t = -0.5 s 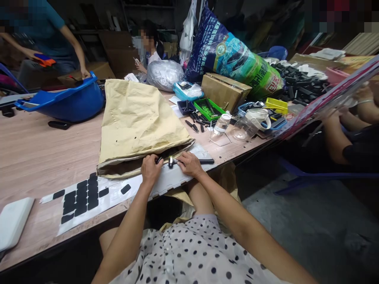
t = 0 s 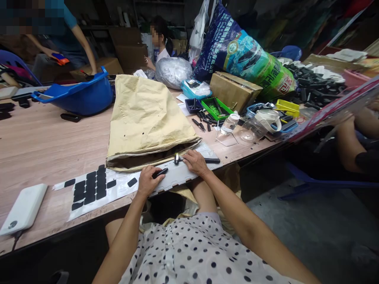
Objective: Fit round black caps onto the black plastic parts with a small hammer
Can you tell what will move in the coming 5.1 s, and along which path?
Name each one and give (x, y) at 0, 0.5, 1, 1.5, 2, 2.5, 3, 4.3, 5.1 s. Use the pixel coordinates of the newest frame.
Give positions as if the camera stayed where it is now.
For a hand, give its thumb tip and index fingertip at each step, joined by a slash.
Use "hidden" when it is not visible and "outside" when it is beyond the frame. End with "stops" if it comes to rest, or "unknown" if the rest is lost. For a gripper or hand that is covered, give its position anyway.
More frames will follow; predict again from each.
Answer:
small hammer with black handle: (197, 160) (184, 172) (188, 172) (195, 161) (194, 161) (194, 161) (193, 161) (186, 171) (192, 159)
long black plastic part: (160, 173) (160, 172) (161, 172) (161, 173) (170, 193) (170, 202) hidden hidden hidden
left hand: (162, 174)/(162, 171) (163, 173)/(163, 172) (163, 174)/(164, 171) (163, 175)/(163, 171) (171, 194)/(173, 191) (172, 202)/(174, 200) (164, 154)/(162, 155) (160, 172)/(162, 168) (160, 172)/(161, 170)
right hand: (183, 160)/(181, 159) (169, 171)/(162, 168) (173, 170)/(167, 167) (182, 161)/(177, 161) (181, 162)/(178, 161) (180, 162)/(178, 161) (180, 162)/(178, 162) (172, 168)/(163, 165) (179, 160)/(174, 159)

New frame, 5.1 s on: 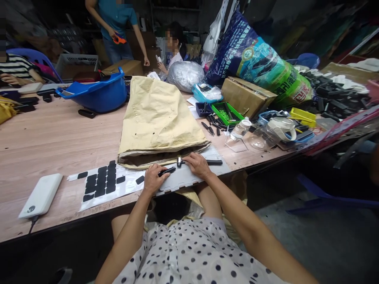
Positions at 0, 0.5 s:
long black plastic part: (167, 171) (178, 207)
left hand: (167, 172)/(167, 170) (176, 208)/(179, 206)

